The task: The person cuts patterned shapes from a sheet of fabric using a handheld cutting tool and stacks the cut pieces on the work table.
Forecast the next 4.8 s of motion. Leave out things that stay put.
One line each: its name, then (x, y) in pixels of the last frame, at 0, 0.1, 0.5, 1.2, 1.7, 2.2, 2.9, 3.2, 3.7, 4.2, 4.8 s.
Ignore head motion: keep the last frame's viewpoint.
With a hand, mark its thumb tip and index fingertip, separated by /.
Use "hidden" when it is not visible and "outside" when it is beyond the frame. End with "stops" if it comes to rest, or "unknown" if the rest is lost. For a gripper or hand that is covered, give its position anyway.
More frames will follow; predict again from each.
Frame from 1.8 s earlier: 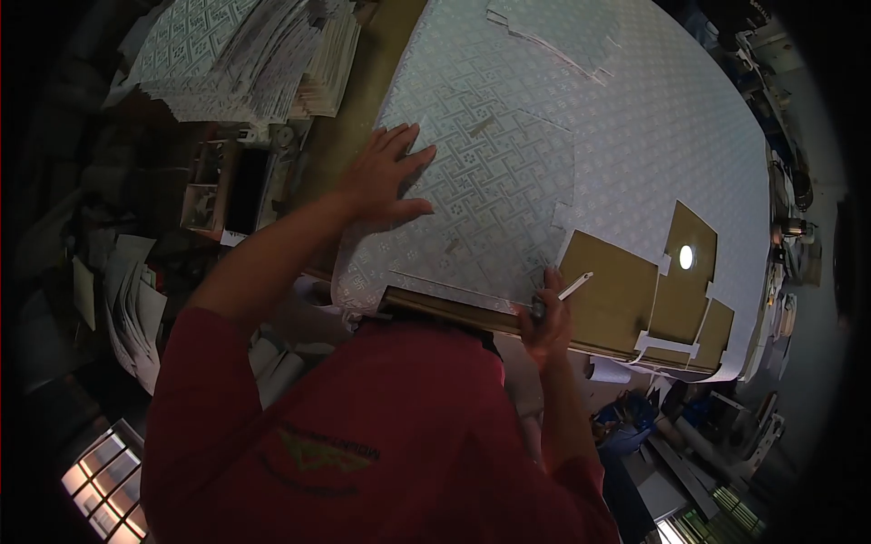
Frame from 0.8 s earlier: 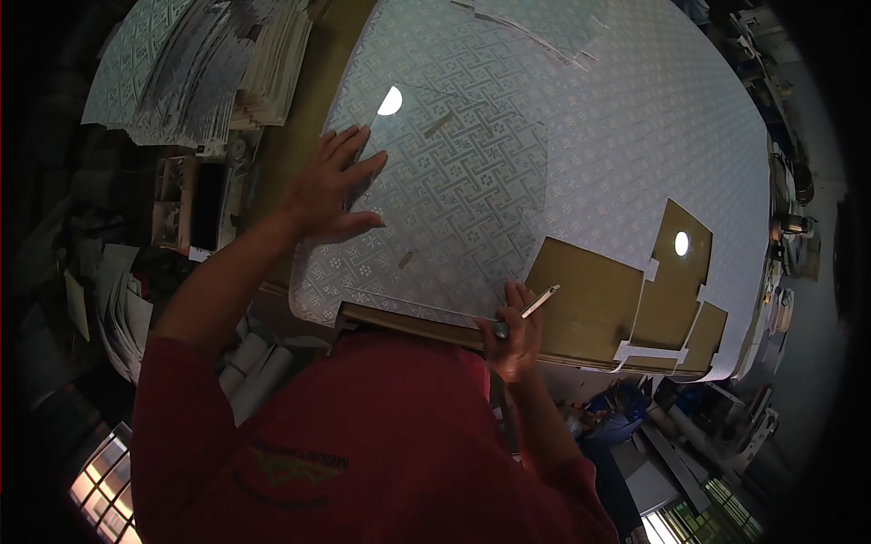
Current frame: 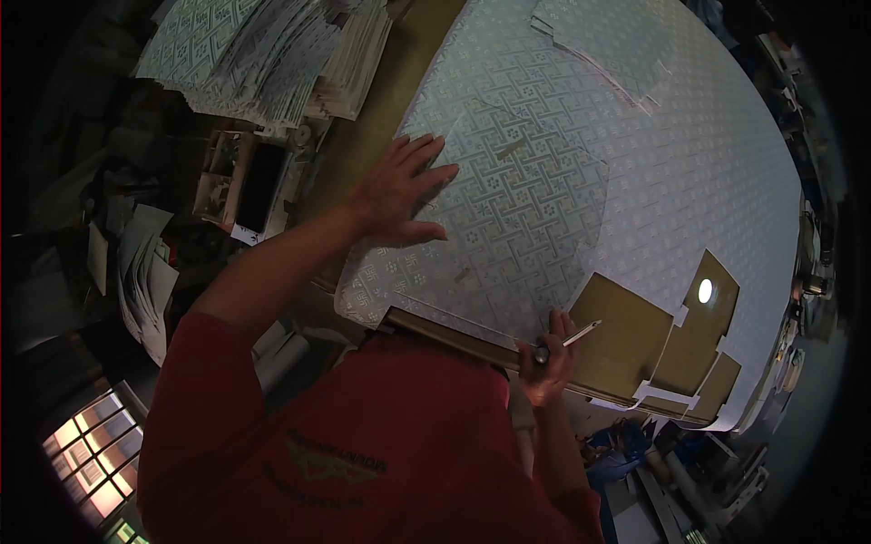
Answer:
gray-handled cutting knife: (565, 343) (564, 343) (565, 344) (565, 341) (565, 341) (567, 340) (567, 340) (564, 341) (566, 339) (562, 338) (569, 373)
right hand: (519, 341)/(543, 336) (519, 341)/(544, 336) (520, 340)/(544, 337) (519, 340)/(545, 335) (521, 340)/(546, 334) (519, 340)/(544, 335) (520, 340)/(544, 335) (521, 340)/(544, 335) (526, 341)/(544, 335) (522, 342)/(541, 335) (536, 394)/(552, 386)

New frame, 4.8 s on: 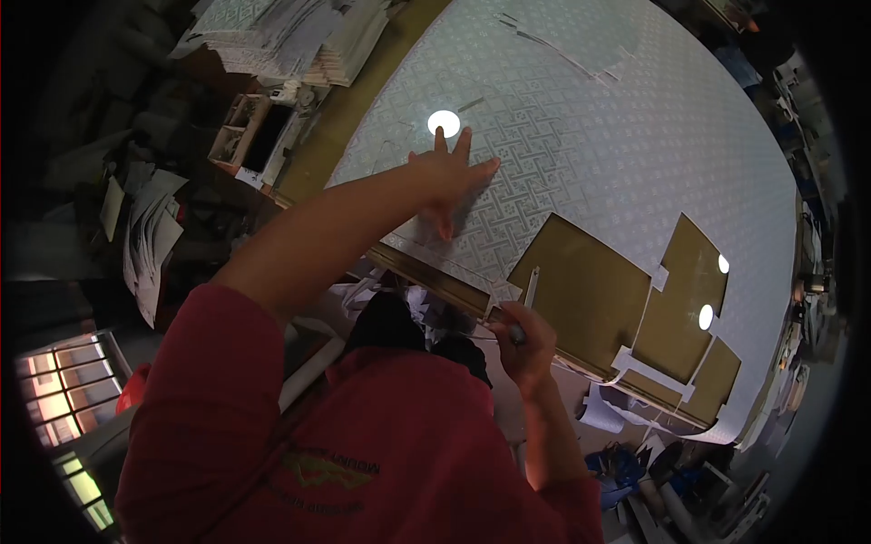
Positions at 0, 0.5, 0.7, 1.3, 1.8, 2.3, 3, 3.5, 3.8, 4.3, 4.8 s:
gray-handled cutting knife: (525, 305) (523, 304) (523, 298) (510, 291) (455, 271) (399, 280) (509, 308) (503, 301) (499, 307) (544, 239) (570, 217)
right hand: (490, 329)/(505, 315) (515, 310)/(518, 300) (515, 299)/(520, 289) (509, 295)/(507, 287) (443, 269)/(442, 261) (394, 286)/(392, 273) (505, 302)/(512, 302) (503, 292)/(508, 295) (495, 295)/(501, 300) (537, 233)/(546, 236) (568, 219)/(569, 215)

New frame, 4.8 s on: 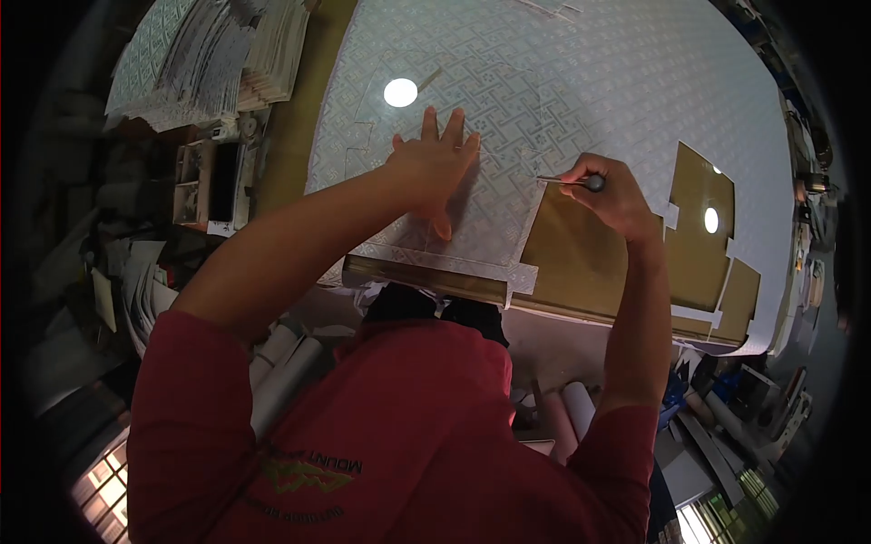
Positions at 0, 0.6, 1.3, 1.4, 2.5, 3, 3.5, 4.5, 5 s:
gray-handled cutting knife: (572, 182) (565, 189) (535, 195) (531, 180) (575, 151) (568, 148) (571, 165) (571, 167) (566, 156)
right hand: (569, 184)/(570, 180) (551, 194)/(553, 190) (527, 187)/(534, 187) (523, 179)/(529, 178) (571, 155)/(571, 148) (565, 153)/(564, 147) (568, 171)/(567, 158) (564, 163)/(569, 161) (557, 151)/(566, 150)

